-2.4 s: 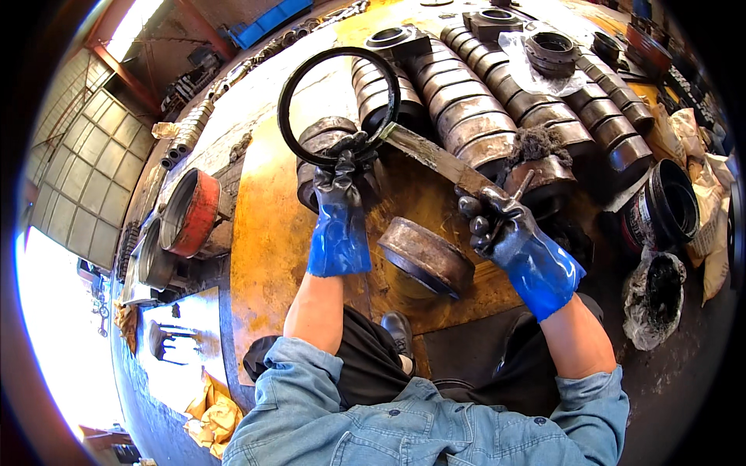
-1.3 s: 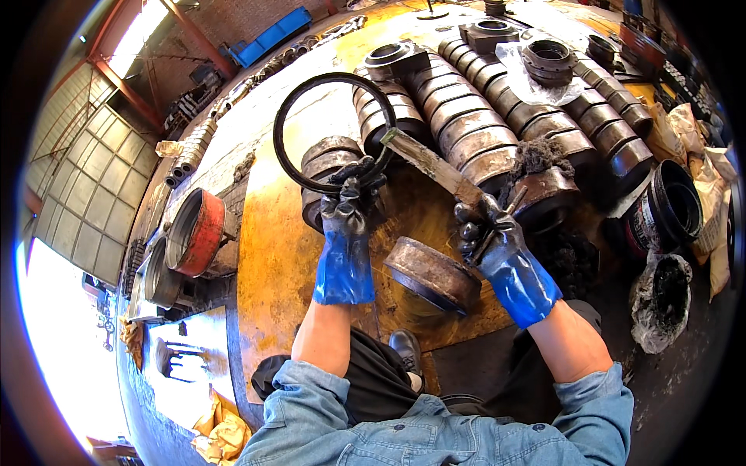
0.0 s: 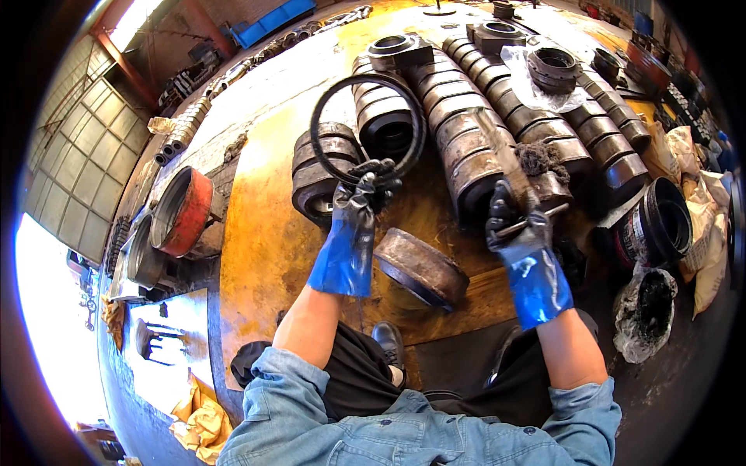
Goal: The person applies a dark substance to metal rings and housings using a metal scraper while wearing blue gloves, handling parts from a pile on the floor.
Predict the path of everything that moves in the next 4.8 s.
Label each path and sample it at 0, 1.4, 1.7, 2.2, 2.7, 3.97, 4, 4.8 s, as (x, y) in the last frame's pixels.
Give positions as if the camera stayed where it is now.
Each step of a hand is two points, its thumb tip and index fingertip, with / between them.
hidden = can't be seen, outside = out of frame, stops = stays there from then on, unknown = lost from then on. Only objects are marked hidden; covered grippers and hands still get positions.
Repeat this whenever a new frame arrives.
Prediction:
dark metal ring: (367, 129) (428, 181) (413, 176) (411, 191) (433, 219) (569, 184) (586, 187) (666, 219)
flat metal scraper with T-handle: (508, 163) (432, 189) (483, 160) (510, 189) (484, 234) (608, 193) (625, 201) (682, 243)
left hand: (370, 179)/(378, 164) (385, 198)/(389, 184) (364, 193)/(371, 168) (359, 203)/(366, 176) (385, 203)/(398, 184) (464, 211)/(464, 192) (457, 209)/(457, 191) (381, 201)/(380, 187)
right hand: (526, 192)/(503, 185) (462, 218)/(450, 215) (537, 191)/(508, 189) (561, 200)/(543, 205) (526, 242)/(505, 250) (631, 214)/(604, 195) (643, 212)/(618, 191) (692, 268)/(688, 272)

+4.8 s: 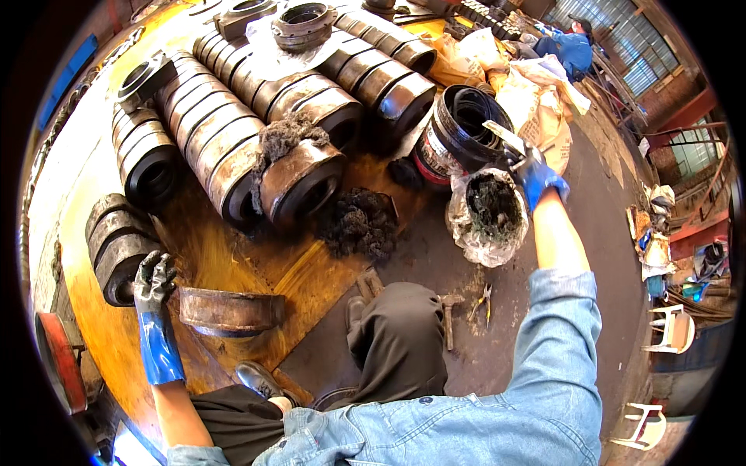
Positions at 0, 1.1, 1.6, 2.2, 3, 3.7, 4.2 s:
flat metal scraper with T-handle: (508, 140) (500, 272) (523, 266) (467, 105) (256, 349) stops
left hand: (162, 264)/(157, 250) (142, 284)/(142, 272) (145, 278)/(144, 264) (158, 277)/(158, 278) (192, 344)/(199, 338) (226, 339)/(226, 332) (231, 340)/(230, 333)
right hand: (531, 158)/(527, 163) (497, 302)/(504, 285) (526, 275)/(511, 275) (444, 157)/(420, 153) (268, 343)/(272, 350) (265, 350)/(266, 361) (271, 349)/(267, 360)

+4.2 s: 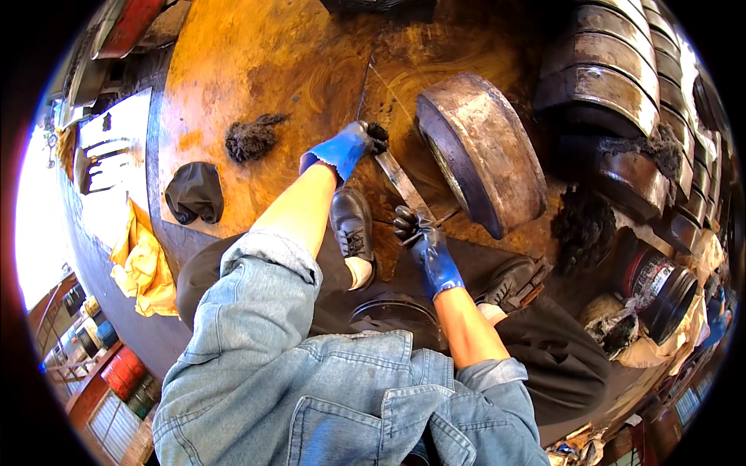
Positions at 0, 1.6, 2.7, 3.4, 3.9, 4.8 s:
flat metal scraper with T-handle: (403, 186) (653, 357) (578, 395) (555, 125) (571, 143) (551, 157)
metal bearing housing: (481, 155) (481, 155) (481, 155) (476, 152) (470, 143) (487, 140)
left hand: (378, 139)/(386, 133) (424, 59)/(462, 32) (395, 8)/outside (412, 96)/(435, 101) (422, 86)/(449, 92) (466, 107)/(460, 106)
right hand: (418, 205)/(401, 208) (636, 373)/(640, 359) (583, 375)/(579, 368) (548, 141)/(547, 126) (516, 151)/(525, 129) (516, 191)/(507, 169)

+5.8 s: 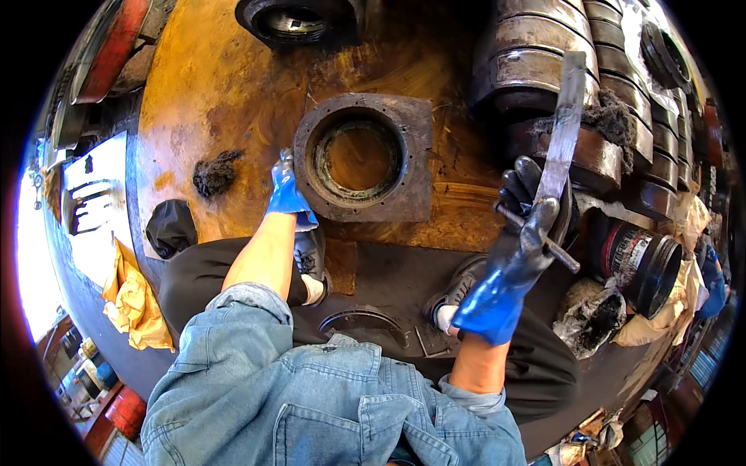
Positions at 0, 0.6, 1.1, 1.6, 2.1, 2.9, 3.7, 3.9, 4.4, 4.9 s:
flat metal scraper with T-handle: (559, 146) (639, 167) (641, 326) (520, 317) (523, 307) (523, 307) (516, 303) (518, 304) (522, 309) (666, 308)
left hand: (288, 147)/(306, 145) (320, 141)/(304, 131) (258, 4)/outside (197, 52)/(220, 47) (197, 64)/(234, 41) (208, 46)/(234, 24) (237, 52)/(257, 47) (249, 61)/(272, 50) (259, 55)/(284, 40) (382, 159)/(402, 166)
right hand: (528, 214)/(520, 197) (587, 293)/(582, 275) (600, 352)/(599, 335) (510, 326)/(507, 313) (497, 287)/(501, 288) (502, 322)/(494, 333) (491, 309)/(483, 307) (492, 312)/(486, 309) (510, 326)/(509, 320) (587, 337)/(590, 332)

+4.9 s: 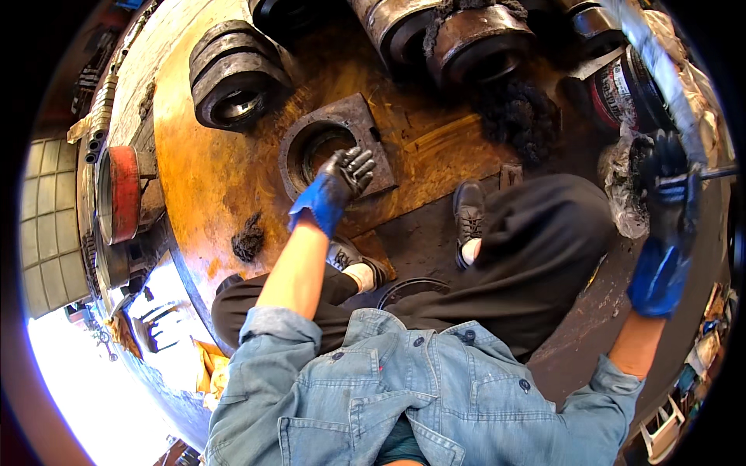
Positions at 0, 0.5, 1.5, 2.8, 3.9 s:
flat metal scraper with T-handle: (670, 93) (420, 164) (398, 137) (392, 122) (415, 124)
left hand: (341, 150)/(360, 147) (346, 164)/(361, 163) stops
right hand: (632, 190)/(633, 185) (436, 183)/(429, 174) (421, 161)/(410, 151) (400, 138)/(396, 142) (425, 146)/(419, 145)

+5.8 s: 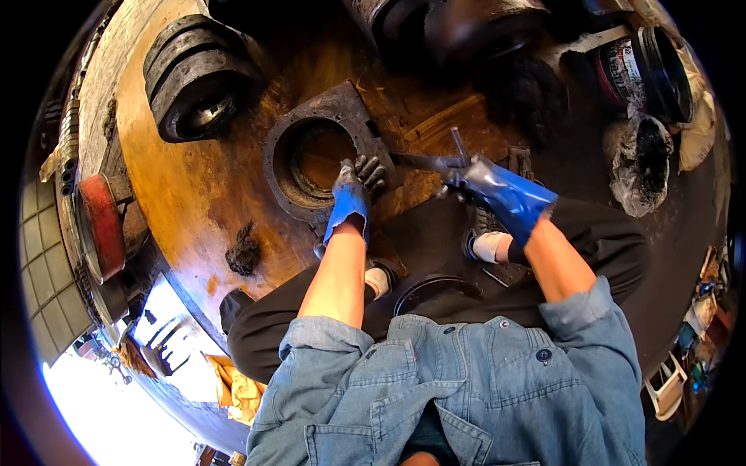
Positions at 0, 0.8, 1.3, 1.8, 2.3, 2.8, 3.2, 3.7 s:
flat metal scraper with T-handle: (427, 163) (435, 184) (415, 168) (428, 203) (402, 181) (404, 183) (381, 157) (370, 135)
left hand: (346, 160)/(364, 158) (346, 159)/(366, 157) (346, 157)/(364, 156) (402, 178)/(431, 178) (416, 166)/(432, 163) (406, 160)/(421, 157) (386, 140)/(405, 137) (376, 120)/(395, 114)
right hand: (447, 174)/(444, 181) (465, 203)/(461, 207) (448, 195)/(437, 179) (459, 225)/(439, 210) (440, 217)/(424, 196) (440, 209)/(425, 195) (421, 181)/(407, 172) (410, 154)/(403, 146)

